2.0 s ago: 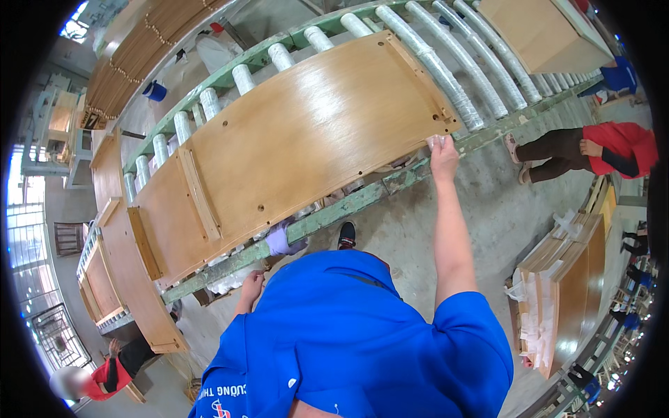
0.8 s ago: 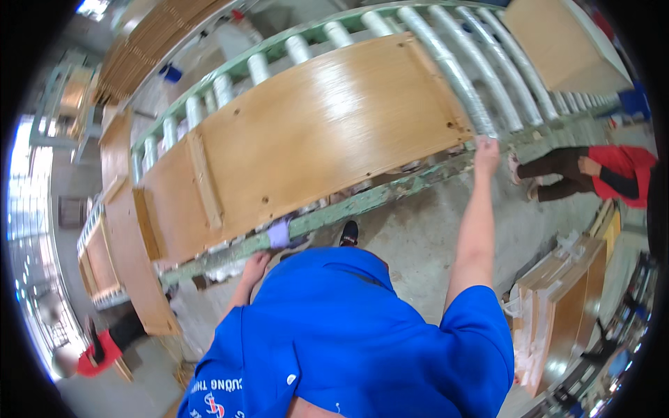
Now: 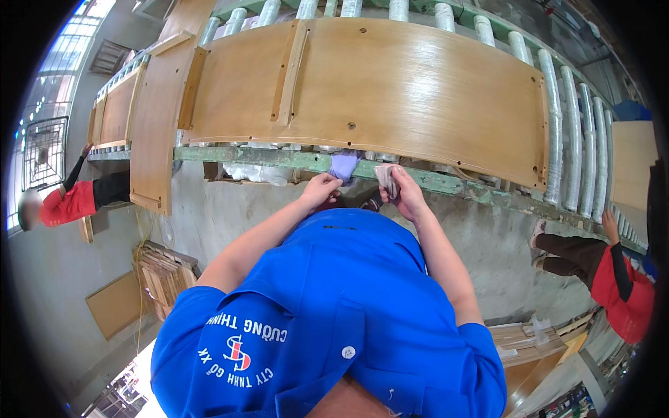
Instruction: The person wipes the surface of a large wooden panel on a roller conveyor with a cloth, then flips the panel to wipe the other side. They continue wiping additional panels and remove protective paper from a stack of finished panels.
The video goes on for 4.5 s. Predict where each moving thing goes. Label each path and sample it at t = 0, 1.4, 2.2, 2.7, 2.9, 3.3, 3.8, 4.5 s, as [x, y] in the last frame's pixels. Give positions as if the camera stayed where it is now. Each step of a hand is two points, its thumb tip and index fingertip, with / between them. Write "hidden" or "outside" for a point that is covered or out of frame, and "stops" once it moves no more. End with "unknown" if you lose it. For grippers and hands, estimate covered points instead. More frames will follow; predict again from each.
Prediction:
small folded grey-pink cloth: [386, 178] [365, 179] [365, 180] [366, 180] [367, 179] [372, 176] stops
left hand: [341, 179]/[338, 183] [350, 176]/[349, 175] [349, 178]/[348, 176] [345, 177]/[346, 175] [351, 178]/[350, 177] [339, 171]/[342, 167] [328, 170]/[331, 168] [325, 165]/[334, 164]
right hand: [394, 168]/[384, 167] [372, 168]/[364, 172] [371, 169]/[364, 172] [373, 168]/[366, 172] [373, 168]/[365, 171] [379, 165]/[371, 169] stops

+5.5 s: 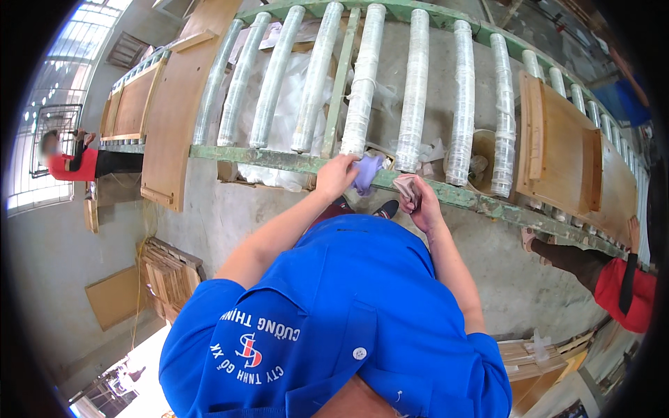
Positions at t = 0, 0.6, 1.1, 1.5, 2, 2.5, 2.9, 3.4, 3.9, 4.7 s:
small folded grey-pink cloth: hidden [412, 193] [415, 186] [416, 179] [416, 179] [412, 177] [409, 176] [382, 156] [274, 171] [316, 218]
long wooden panel with three cleats: [176, 102] [176, 102] [176, 102] [176, 102] [176, 102] [176, 102] [176, 102] [176, 102] [166, 105] [197, 95]
left hand: [357, 170]/[356, 160] [350, 172]/[345, 175] [353, 189]/[351, 183] [351, 178]/[346, 179] [353, 187]/[348, 189] [353, 181]/[349, 182] [351, 185]/[345, 184] [254, 168]/[255, 168] [157, 195]/[168, 194] [221, 181]/[232, 184]

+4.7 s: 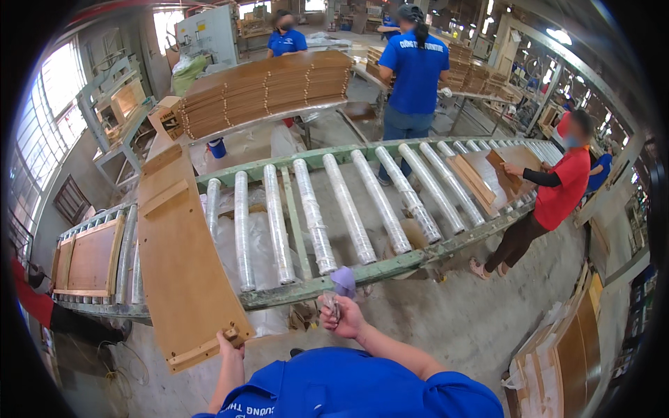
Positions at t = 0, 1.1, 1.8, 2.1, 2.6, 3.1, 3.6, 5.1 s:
small folded grey-pink cloth: [332, 308] [408, 310] [406, 328] [409, 322] [457, 275] [457, 209] [441, 240] [422, 159]
long wooden panel with three cleats: [180, 246] [285, 222] [307, 219] [304, 219] [312, 232] [327, 228] [312, 228] [327, 235]
left hand: [219, 326]/[226, 331] [287, 220]/[287, 227] [248, 190]/[236, 181] [239, 190]/[231, 189] [233, 231]/[223, 233] [257, 244]/[245, 246] [264, 244]/[250, 248] [269, 253]/[253, 259]
right hand: [337, 296]/[321, 299] [417, 300]/[407, 297] [421, 320]/[412, 314] [422, 314]/[412, 304] [465, 267]/[455, 262] [464, 204]/[456, 200] [444, 240]/[437, 235] [424, 152]/[422, 158]

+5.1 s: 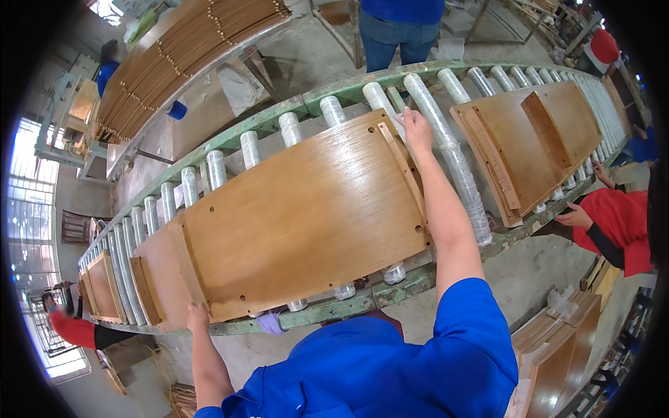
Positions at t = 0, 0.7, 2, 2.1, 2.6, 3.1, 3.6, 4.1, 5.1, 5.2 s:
small folded grey-pink cloth: [402, 118] [378, 110] [406, 157] [409, 162] [410, 167] [431, 209] [437, 226] [425, 174] [390, 148] [391, 150]
left hand: [200, 300]/[192, 303] [196, 301]/[190, 307] [194, 300]/[187, 306] [193, 300]/[187, 305] [195, 299]/[191, 305] [195, 300]/[190, 302] [197, 300]/[191, 306] [231, 300]/[214, 286] [259, 292]/[236, 283] [259, 292]/[236, 283]
right hand: [403, 108]/[404, 113] [377, 106]/[383, 110] [404, 153]/[409, 160] [407, 159]/[413, 167] [408, 162]/[415, 170] [430, 205]/[433, 214] [436, 223]/[441, 231] [426, 170]/[423, 170] [388, 147]/[394, 152] [390, 151]/[396, 155]

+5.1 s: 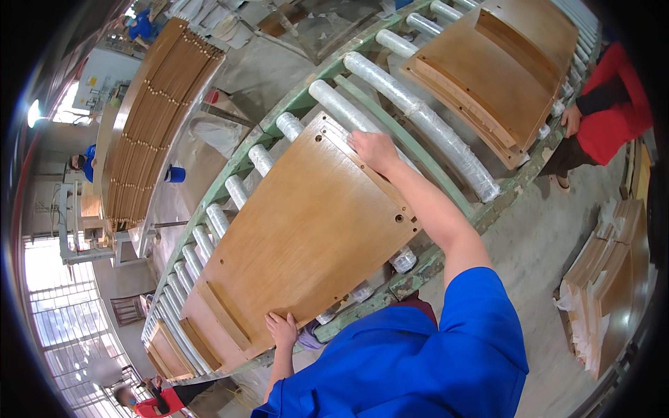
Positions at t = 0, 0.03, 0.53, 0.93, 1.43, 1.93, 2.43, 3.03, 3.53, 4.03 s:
small folded grey-pink cloth: [352, 140] [355, 141] [402, 186] [430, 209] [333, 254] [264, 292] [219, 272] [228, 288] [259, 327] [250, 298]
long wooden panel with three cleats: [287, 238] [287, 238] [287, 238] [278, 250] [266, 277] [259, 284] stops
left hand: [291, 314]/[269, 311] [291, 313]/[269, 311] [289, 312]/[268, 310] [295, 310]/[272, 309] [298, 317]/[293, 309] [246, 329]/[235, 325] unknown
right hand: [349, 140]/[359, 141] [352, 143]/[362, 144] [398, 186]/[410, 188] [432, 200]/[429, 198] [336, 254]/[321, 249] [261, 287]/[264, 287] [214, 273]/[219, 266] [226, 288]/[229, 286] [257, 328]/[260, 324] [249, 299]/[247, 290]

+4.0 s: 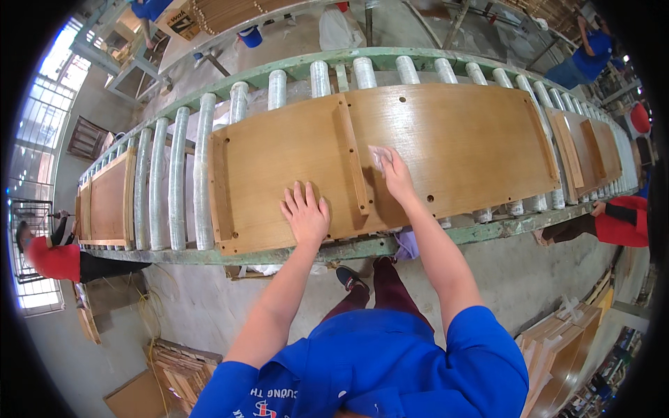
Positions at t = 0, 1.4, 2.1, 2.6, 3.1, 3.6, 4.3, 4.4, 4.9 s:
small folded grey-pink cloth: [378, 157] [362, 117] [378, 182] [382, 200] [381, 215] [382, 170] [215, 218] [220, 222] [219, 199]
right hand: [384, 155]/[381, 146] [360, 113]/[366, 119] [378, 177]/[384, 183] [381, 195]/[387, 200] [377, 213]/[388, 215] [382, 165]/[377, 161] [206, 214]/[212, 211] [211, 220]/[219, 214] [214, 200]/[221, 192]

